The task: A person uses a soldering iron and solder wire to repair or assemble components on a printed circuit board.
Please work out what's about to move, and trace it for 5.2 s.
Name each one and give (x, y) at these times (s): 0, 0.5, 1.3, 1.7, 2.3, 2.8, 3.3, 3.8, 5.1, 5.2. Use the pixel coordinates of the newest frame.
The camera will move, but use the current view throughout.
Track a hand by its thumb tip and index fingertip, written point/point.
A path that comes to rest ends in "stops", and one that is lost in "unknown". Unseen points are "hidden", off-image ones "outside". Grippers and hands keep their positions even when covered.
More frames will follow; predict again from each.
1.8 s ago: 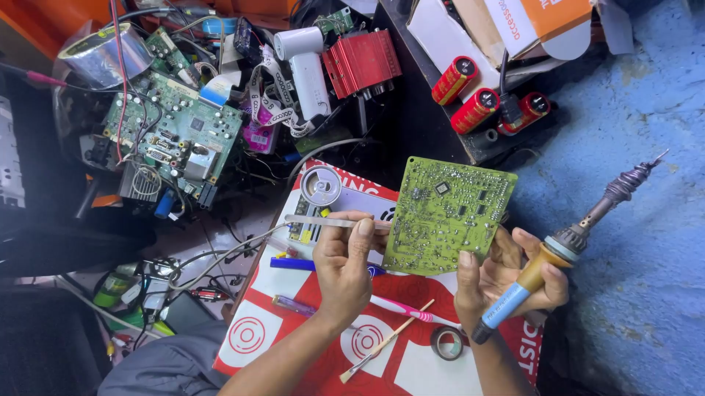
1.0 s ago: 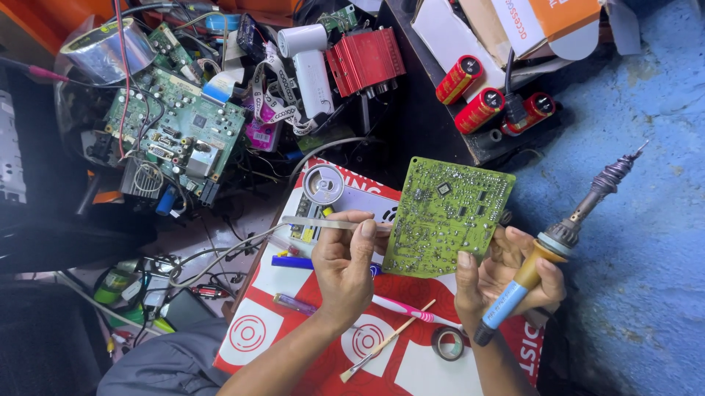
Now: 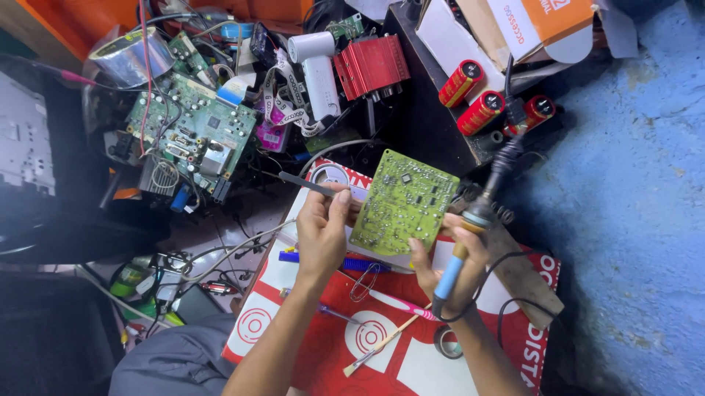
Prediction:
yellow-green circuit board: (403, 207) (388, 209) (380, 215) stops
soldering iron with blue and orange handle: (476, 218) (443, 212) (438, 213) (450, 218) (473, 247) (461, 248) (453, 247) (451, 250) (438, 280) (439, 276)
metal tweezers: (319, 189) (310, 195) (304, 210) (302, 210) (309, 199) stops
left hand: (346, 193)/(348, 189) (334, 197)/(337, 195) (327, 210)/(331, 206) (326, 211)/(331, 208) (332, 204)/(333, 201) stops
right hand: (414, 238)/(460, 230) (397, 239)/(425, 221) (395, 241)/(421, 220) (429, 244)/(435, 231) (501, 259)/(490, 241) (492, 249)/(474, 240) (480, 248)/(461, 242) (477, 252)/(462, 247) (436, 287)/(446, 281) (438, 284)/(447, 277)

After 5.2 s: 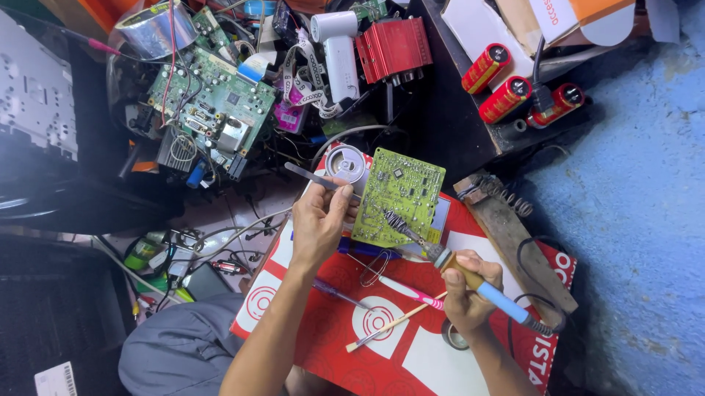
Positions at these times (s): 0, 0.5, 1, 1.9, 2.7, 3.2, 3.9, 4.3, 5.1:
soldering iron with blue and orange handle: (453, 265) (458, 259) (454, 267) (459, 252) (445, 276) (444, 275) (444, 275) (455, 261) (445, 274)
right hand: (452, 273)/(461, 266) (463, 265)/(469, 259) (457, 274)/(462, 269) (463, 254)/(467, 247) (442, 285)/(453, 277) (441, 287)/(452, 279) (437, 286)/(448, 279) (456, 271)/(463, 260) (440, 287)/(446, 280)

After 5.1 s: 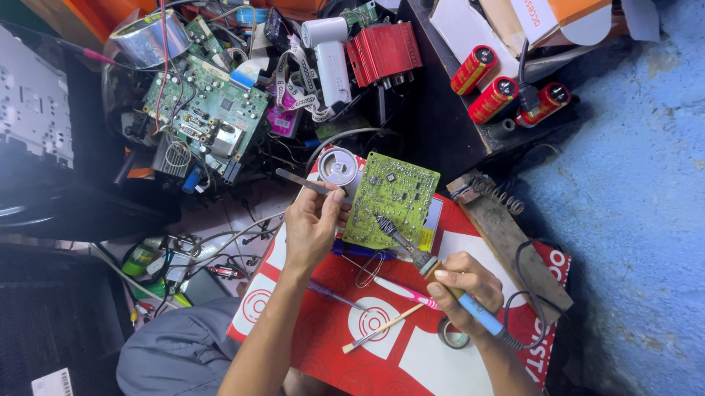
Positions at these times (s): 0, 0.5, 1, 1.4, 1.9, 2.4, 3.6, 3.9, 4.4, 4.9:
soldering iron with blue and orange handle: (437, 273) (434, 275) (433, 278) (433, 277) (434, 278) (436, 275) (459, 235) (463, 205) stops
right hand: (433, 285)/(439, 278) (428, 282)/(437, 279) (429, 287)/(437, 282) (430, 287)/(437, 282) (430, 287)/(436, 282) (432, 283)/(440, 280) (447, 242)/(454, 232) (455, 199)/(459, 197) (474, 183)/(461, 194) (474, 186)/(461, 195)

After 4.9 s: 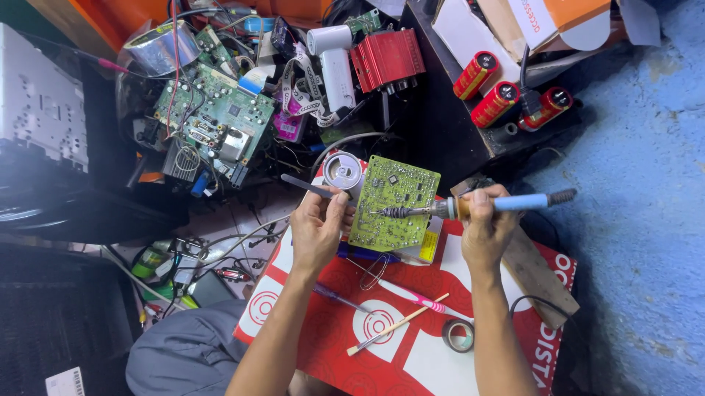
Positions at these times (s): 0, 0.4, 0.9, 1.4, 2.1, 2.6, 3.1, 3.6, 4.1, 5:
soldering iron with blue and orange handle: (465, 208) (461, 228) (462, 236) (450, 252) (448, 249) (448, 249) (447, 253) (447, 257) (446, 251) (445, 247)
right hand: (477, 190)/(465, 198) (479, 220)/(463, 223) (479, 227)/(473, 230) (462, 252)/(457, 250) (458, 248)/(455, 245) (456, 249)/(453, 248) (455, 253)/(452, 251) (451, 255)/(453, 254) (450, 251)/(449, 249) (449, 241)/(444, 244)

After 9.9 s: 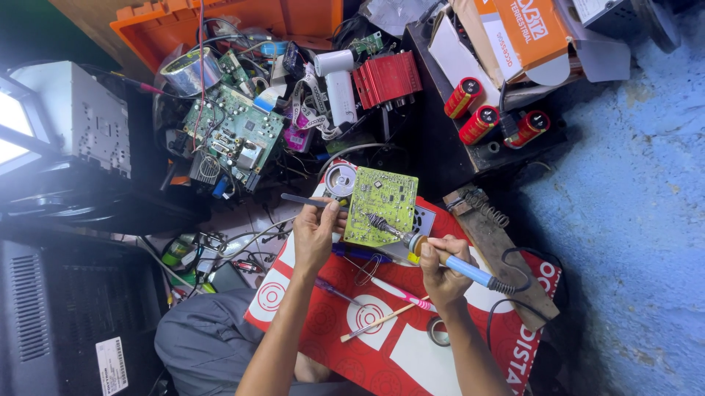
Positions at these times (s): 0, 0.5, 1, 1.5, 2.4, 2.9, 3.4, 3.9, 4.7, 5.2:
right hand: (426, 244)/(427, 246) (427, 243)/(426, 247) (427, 243)/(425, 247) (427, 244)/(426, 246) (427, 244)/(426, 246) (425, 243)/(426, 246) (423, 243)/(424, 245) (420, 238)/(423, 241) (422, 237)/(424, 238) (419, 231)/(424, 236)

